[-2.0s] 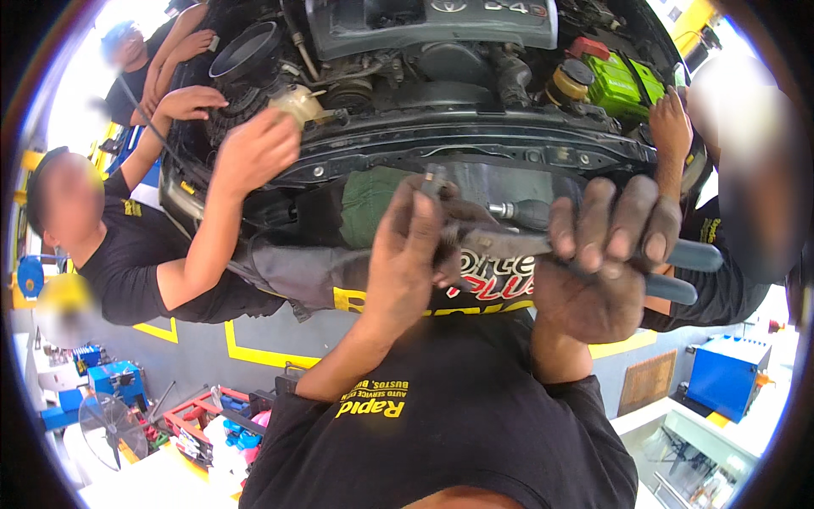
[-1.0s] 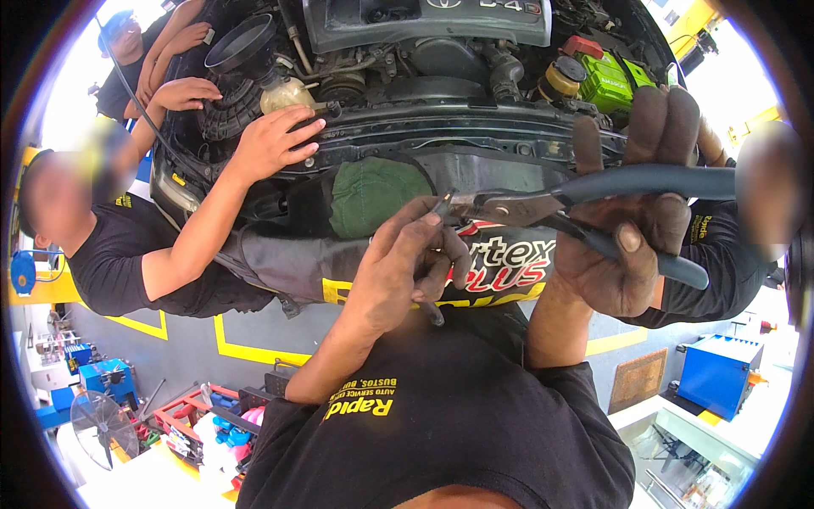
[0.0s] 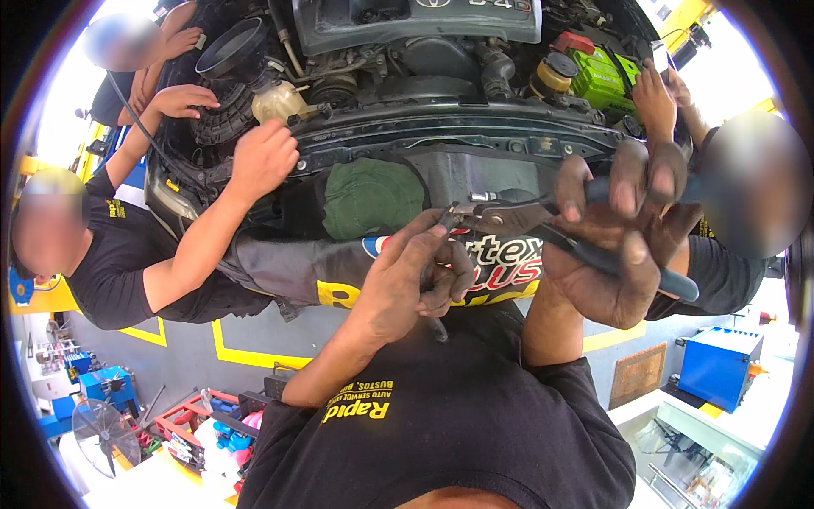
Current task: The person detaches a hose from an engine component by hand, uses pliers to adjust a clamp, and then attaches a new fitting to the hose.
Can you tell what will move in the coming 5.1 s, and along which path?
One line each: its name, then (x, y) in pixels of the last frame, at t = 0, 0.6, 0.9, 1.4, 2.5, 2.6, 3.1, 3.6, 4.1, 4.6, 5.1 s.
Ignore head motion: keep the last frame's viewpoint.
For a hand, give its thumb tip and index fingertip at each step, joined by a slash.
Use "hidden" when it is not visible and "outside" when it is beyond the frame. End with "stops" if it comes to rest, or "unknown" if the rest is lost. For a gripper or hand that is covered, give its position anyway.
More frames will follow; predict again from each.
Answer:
pliers with blue-grey handles: (560, 219) (575, 237) (523, 256) (533, 255) (478, 159) (452, 165) (439, 177) (423, 191) (453, 178) stops
short black rubber hose with clamps: (432, 267) (470, 244) (445, 241) (454, 238) (369, 249) (364, 249) (350, 209) (356, 239) (393, 245) (410, 260) (442, 226)
left hand: (434, 226)/(459, 207) (471, 234)/(465, 193) (433, 193)/(457, 193) (453, 191)/(468, 193) (350, 182)/(381, 190) (350, 185)/(378, 188) (341, 183)/(362, 175) (356, 198)/(371, 187) (396, 208)/(415, 205) (385, 214)/(412, 199) (461, 237)/(439, 197)
right hand: (655, 264)/(727, 155) (688, 298)/(693, 260) (652, 346)/(651, 305) (642, 366)/(657, 327) (446, 154)/(433, 114) (431, 173)/(408, 128) (413, 215)/(381, 153) (419, 218)/(409, 151) (413, 223)/(411, 189) (416, 233)/(410, 195) (440, 230)/(445, 202)

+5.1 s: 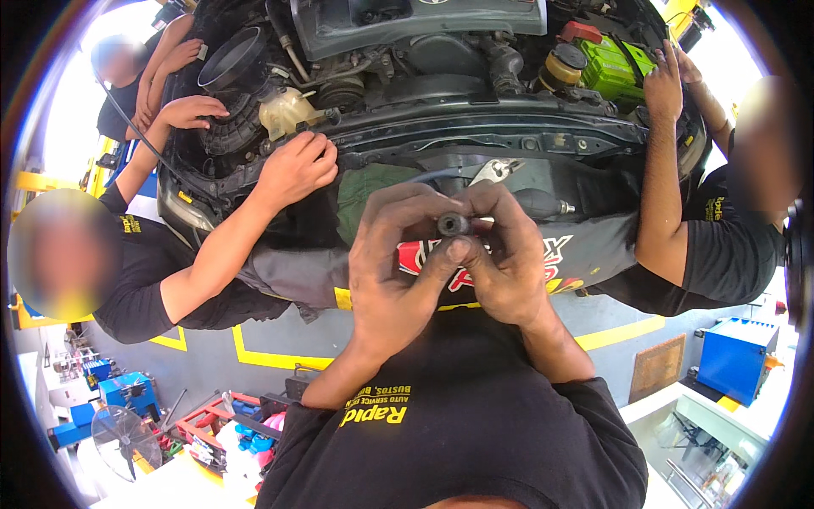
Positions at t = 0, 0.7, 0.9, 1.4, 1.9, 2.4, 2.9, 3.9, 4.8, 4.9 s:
short black rubber hose with clamps: (453, 235) (457, 257) (470, 272) (488, 260) (471, 270) (471, 283) (471, 283) (464, 281) (498, 197) (494, 194)
left hand: (471, 247)/(447, 207) (455, 255)/(450, 229) (457, 260)/(451, 234) (433, 243)/(420, 226) (431, 261)/(409, 252) (420, 262)/(403, 259) (442, 277)/(416, 258) (429, 271)/(419, 247) (449, 256)/(423, 223) (450, 255)/(427, 227)
right hand: (451, 238)/(455, 210) (450, 260)/(448, 242) (456, 267)/(444, 251) (455, 251)/(449, 240) (454, 275)/(459, 260) (449, 277)/(442, 259) (456, 288)/(464, 273) (437, 282)/(433, 249) (490, 197)/(467, 190) (483, 195)/(462, 190)

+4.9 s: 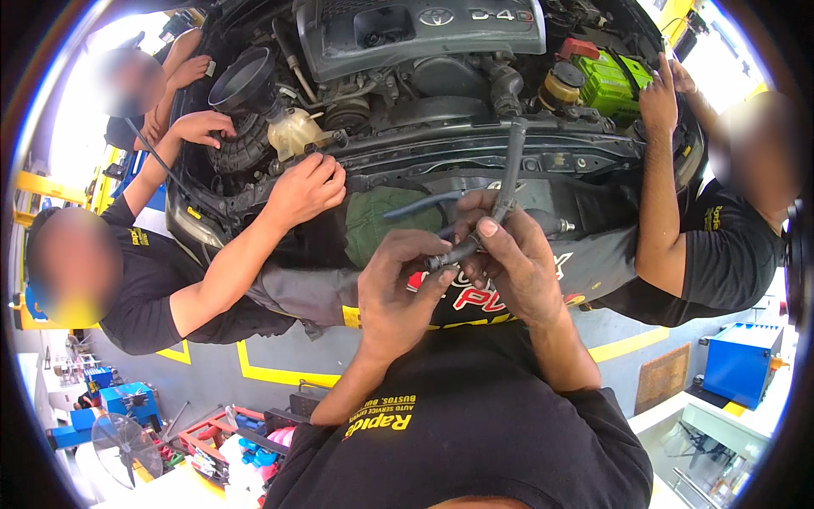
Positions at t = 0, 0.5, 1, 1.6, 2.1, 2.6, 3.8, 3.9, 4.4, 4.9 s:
short black rubber hose with clamps: (496, 216) (495, 196) (443, 81) (396, 67) (431, 65) (444, 66) (451, 91) (446, 86) (458, 63) (450, 58)
left hand: (454, 275)/(432, 248) (448, 262)/(427, 232) (438, 135)/(434, 107) (417, 94)/(410, 74) (433, 104)/(423, 80) (440, 108)/(425, 82) (422, 93)/(412, 73) (418, 91)/(408, 71) (423, 91)/(407, 67) (411, 85)/(395, 62)
right hand: (485, 218)/(466, 212) (469, 209)/(464, 188) (443, 88)/(418, 96) (418, 103)/(411, 67) (435, 104)/(427, 79) (442, 107)/(434, 87) (433, 102)/(437, 83) (430, 100)/(434, 77) (434, 97)/(433, 70) (440, 85)/(441, 60)

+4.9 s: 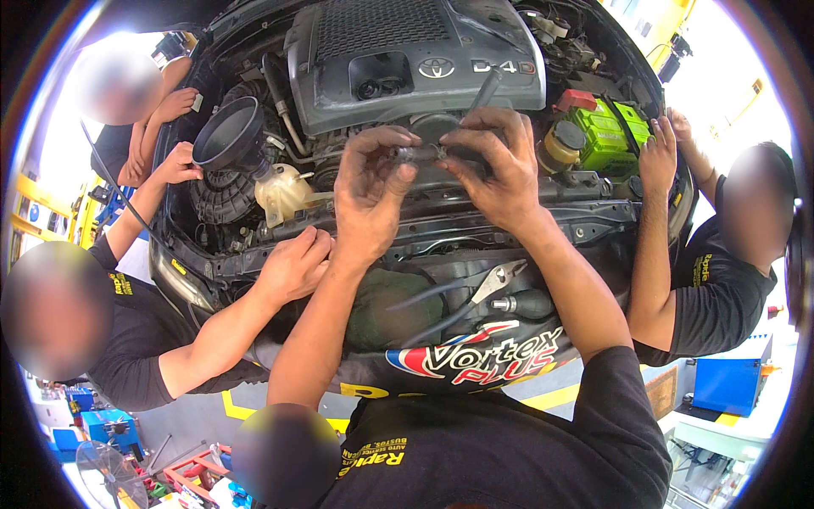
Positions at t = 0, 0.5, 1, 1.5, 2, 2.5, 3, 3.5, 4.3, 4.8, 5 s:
short black rubber hose with clamps: (460, 135) (447, 138) (442, 143) (433, 146) (431, 146) (429, 145) (428, 145) (429, 143) (437, 143) stops
left hand: (418, 169)/(400, 137) (443, 186)/(434, 159) (449, 198)/(442, 169) (449, 203)/(447, 181) (448, 201)/(443, 182) (451, 204)/(444, 182) (449, 201)/(442, 182) (442, 201)/(435, 178) (447, 196)/(438, 176) (445, 195)/(431, 172) (442, 193)/(424, 171)
right hand: (446, 161)/(451, 136) (449, 168)/(450, 149) (452, 171)/(446, 154) (452, 177)/(442, 162) (450, 175)/(443, 161) (449, 177)/(442, 158) (447, 177)/(443, 157) stops

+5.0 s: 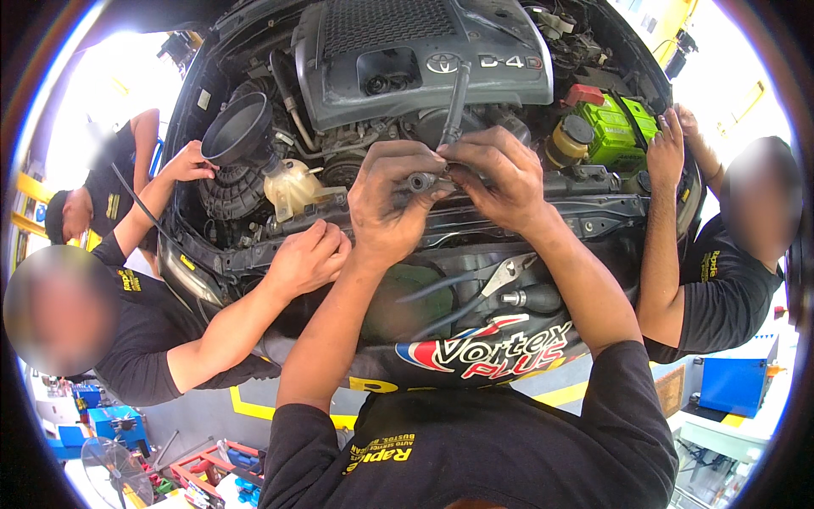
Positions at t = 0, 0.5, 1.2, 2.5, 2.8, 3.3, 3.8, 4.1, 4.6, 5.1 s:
short black rubber hose with clamps: (449, 136) (471, 134) (537, 113) (510, 139) (507, 148) (500, 149) (507, 168) (510, 173) (500, 160) (497, 162)
black primer bulb with metal fittings: (539, 298) (539, 298) (555, 291) (402, 144) (399, 152) (397, 159) (394, 167) (402, 170) (395, 156) (394, 163)
left hand: (451, 185)/(433, 163) (460, 179)/(444, 159) (549, 311)/(544, 269) (440, 151)/(434, 121) (433, 157)/(431, 132) (435, 163)/(425, 136) (430, 173)/(426, 144) (432, 176)/(433, 151) (429, 160)/(424, 134) (432, 171)/(430, 142)
right hand: (451, 171)/(447, 145) (483, 103)/(473, 92) (541, 70)/(528, 71) (481, 141)/(475, 118) (482, 149)/(473, 126) (470, 145)/(466, 137) (462, 150)/(466, 165) (457, 151)/(463, 170) (458, 137)/(460, 157) (460, 155)/(460, 153)

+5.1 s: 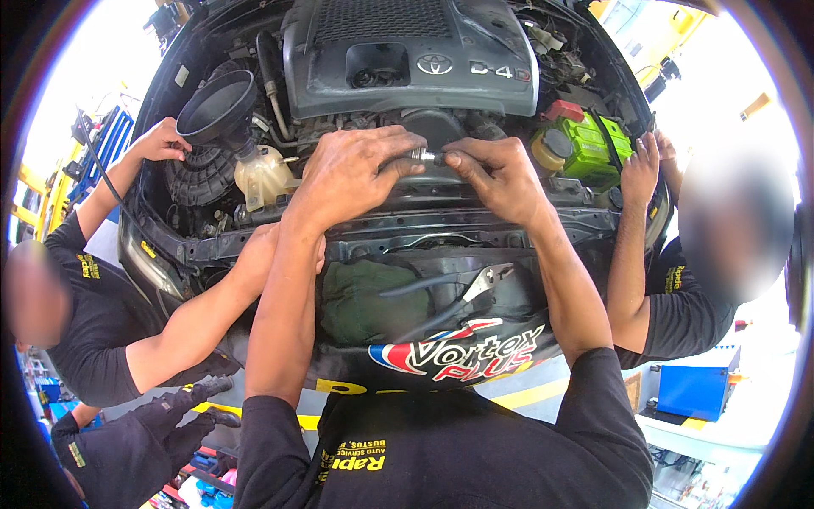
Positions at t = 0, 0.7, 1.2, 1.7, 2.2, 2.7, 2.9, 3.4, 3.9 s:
short black rubber hose with clamps: (483, 167) (476, 165) (416, 138) (441, 134) (436, 142) (433, 182) (434, 187) (431, 210) (432, 201)
black primer bulb with metal fittings: (385, 158) (376, 149) (305, 131) (345, 149) (306, 99) (321, 133) (326, 135) (332, 137) (348, 129)
left hand: (418, 170)/(419, 141) (406, 160)/(408, 133) (342, 136)/(320, 112) (325, 133)/(304, 104) (290, 77)/(319, 78) (292, 80)/(302, 105) (298, 83)/(308, 112) (313, 80)/(319, 116) (316, 76)/(331, 87)
right hand: (449, 157)/(447, 154) (446, 157)/(441, 147) (433, 154)/(430, 137) (451, 136)/(441, 143) (450, 145)/(431, 140) (410, 179)/(410, 167) (405, 181)/(406, 168) (402, 188)/(401, 207) (403, 187)/(410, 181)

